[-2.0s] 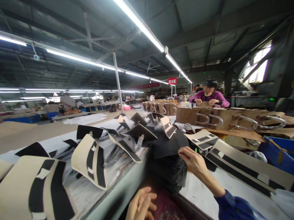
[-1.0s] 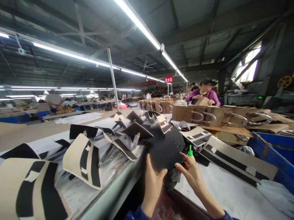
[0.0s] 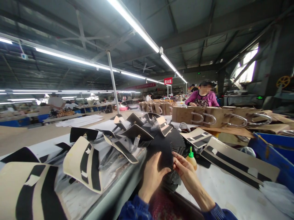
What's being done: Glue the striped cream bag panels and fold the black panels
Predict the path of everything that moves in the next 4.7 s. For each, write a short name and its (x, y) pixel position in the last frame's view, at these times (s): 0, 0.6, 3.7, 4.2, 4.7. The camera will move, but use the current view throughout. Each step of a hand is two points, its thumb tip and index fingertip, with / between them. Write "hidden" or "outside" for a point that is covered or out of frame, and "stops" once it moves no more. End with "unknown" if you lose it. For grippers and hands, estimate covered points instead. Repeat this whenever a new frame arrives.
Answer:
black panel: (160, 153) (160, 153) hidden (174, 216) (176, 216)
striped cream bag panel: hidden hidden hidden (166, 187) (154, 192)
left hand: (168, 167)/(161, 152) (170, 168)/(165, 158) unknown

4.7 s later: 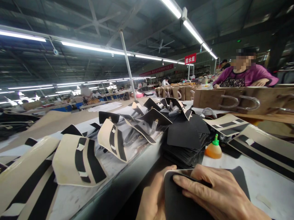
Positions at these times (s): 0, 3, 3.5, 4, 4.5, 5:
black panel: (202, 197) (178, 197) (184, 197) (194, 180) (180, 179) (205, 192)
striped cream bag panel: (177, 171) (185, 165) (178, 175) (208, 161) (183, 156) (196, 162)
right hand: (188, 187)/(175, 177) (185, 171)/(181, 164) (189, 169)/(183, 164) (176, 168)/(175, 174) (211, 166)/(210, 164) (217, 158)/(220, 163)

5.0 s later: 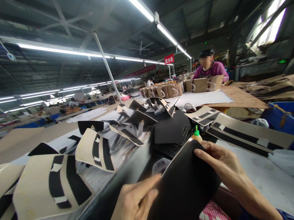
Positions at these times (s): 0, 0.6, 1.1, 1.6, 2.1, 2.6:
black panel: (186, 183) (189, 182) (190, 182) (193, 185) (195, 189) (199, 192)
striped cream bag panel: (177, 156) (180, 155) (181, 155) (182, 155) (182, 158) (188, 168)
left hand: (154, 189)/(163, 177) (162, 175)/(167, 174) (170, 170)/(176, 171) (170, 174)/(177, 171) (177, 171)/(180, 163) (181, 175)/(184, 184)
right hand: (193, 149)/(197, 153) (194, 152)/(197, 156) (191, 156)/(198, 163) (192, 154)/(197, 165) (192, 158)/(197, 169) (194, 156)/(195, 177)

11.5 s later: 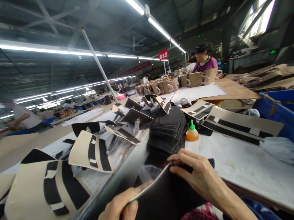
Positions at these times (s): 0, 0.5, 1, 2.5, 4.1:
black panel: (170, 194) (166, 194) (188, 177) (187, 177) (196, 187)
striped cream bag panel: (155, 179) (147, 177) (195, 152) (180, 145) (184, 156)
right hand: (171, 164)/(166, 160) (168, 162)/(162, 164) (165, 163)/(163, 169) (194, 142)/(197, 149) (192, 156)/(201, 167)

